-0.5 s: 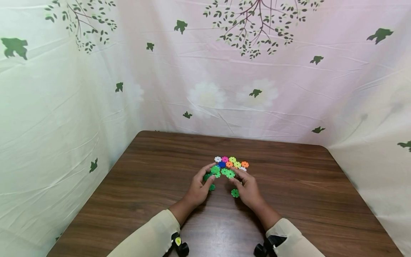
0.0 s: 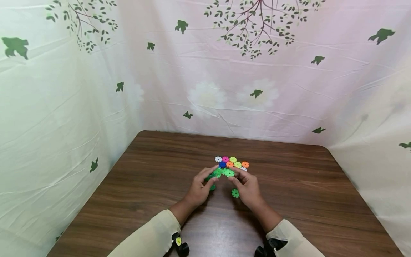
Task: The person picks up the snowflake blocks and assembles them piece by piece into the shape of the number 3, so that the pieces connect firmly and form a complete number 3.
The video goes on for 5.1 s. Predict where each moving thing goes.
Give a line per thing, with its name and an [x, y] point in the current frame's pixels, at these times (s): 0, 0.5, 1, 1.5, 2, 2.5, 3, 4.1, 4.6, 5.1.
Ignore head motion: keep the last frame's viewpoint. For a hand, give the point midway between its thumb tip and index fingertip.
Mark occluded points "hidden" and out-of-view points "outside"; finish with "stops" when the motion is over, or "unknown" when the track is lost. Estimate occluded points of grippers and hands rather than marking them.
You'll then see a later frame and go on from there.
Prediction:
green snowflake block: [230, 173] [228, 175] [229, 176] [228, 178] [225, 172] [217, 165] [219, 167] [216, 171] [216, 171] [214, 168]
green snowflake block: [236, 193] [236, 193] [236, 193] [236, 193] [236, 193] [236, 193] [235, 192] [232, 185] [229, 179] [227, 171]
right hand: [232, 174] [231, 176] [230, 178] [230, 179] [233, 174] [237, 182] [237, 194] [233, 190] [231, 183] [230, 176]

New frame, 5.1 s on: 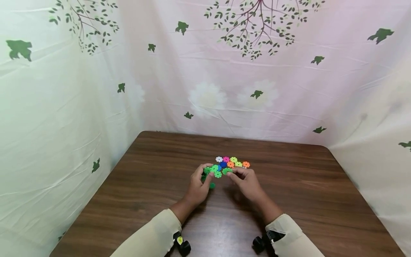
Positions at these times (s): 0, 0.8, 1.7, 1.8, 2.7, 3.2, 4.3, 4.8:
green snowflake block: [227, 171] [227, 168] [226, 170] [226, 170] [219, 167] [216, 166] stops
right hand: [231, 176] [232, 172] [231, 176] [231, 176] [234, 173] [241, 177] [248, 186] [246, 182]

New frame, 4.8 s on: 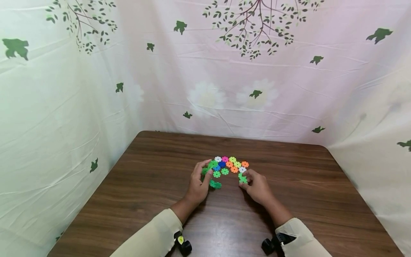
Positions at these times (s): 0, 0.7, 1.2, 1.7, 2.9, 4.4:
green snowflake block: [243, 180] [234, 171] [226, 164] [226, 164] [224, 167] [216, 165]
right hand: [245, 182] [235, 172] [227, 165] [227, 164] [225, 168] [236, 170]

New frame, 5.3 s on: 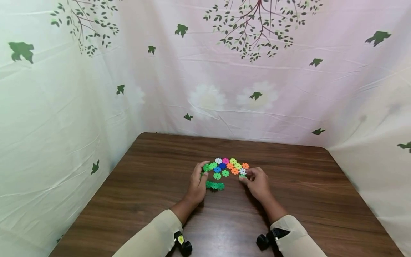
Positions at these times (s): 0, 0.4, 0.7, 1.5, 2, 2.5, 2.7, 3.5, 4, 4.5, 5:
green snowflake block: [243, 177] [243, 178] [243, 178] [241, 177] [237, 172] [230, 164] [227, 165] [223, 167] stops
left hand: [211, 167] [213, 168] [214, 169] [214, 170] [215, 170] [215, 170] [215, 171] [217, 171] stops
right hand: [247, 178] [247, 180] [247, 181] [245, 180] [241, 178] [234, 170] [232, 170] [228, 171] stops

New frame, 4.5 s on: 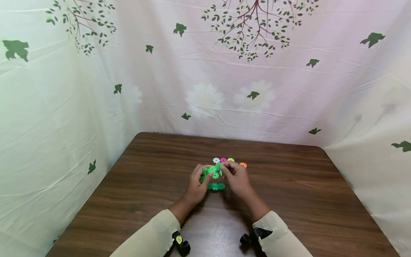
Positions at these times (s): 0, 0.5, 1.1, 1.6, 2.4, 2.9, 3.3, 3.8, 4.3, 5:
green snowflake block: [219, 166] [219, 168] [218, 167] [215, 166] [210, 163] stops
left hand: [215, 171] [216, 172] [216, 171] [214, 169] [209, 165] stops

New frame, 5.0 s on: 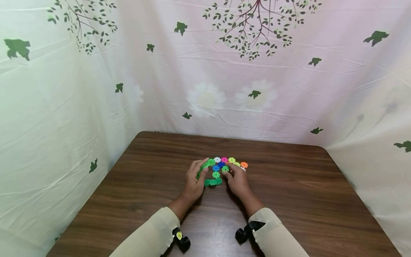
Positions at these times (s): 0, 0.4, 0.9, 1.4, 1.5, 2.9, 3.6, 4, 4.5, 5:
green snowflake block: [225, 169] [224, 166] [222, 165] [219, 166] [219, 166] [218, 166] [214, 167] stops
right hand: [227, 169] [226, 165] [223, 165] [221, 165] [221, 165] [219, 166] [226, 167] [223, 173] [221, 176] [220, 177]

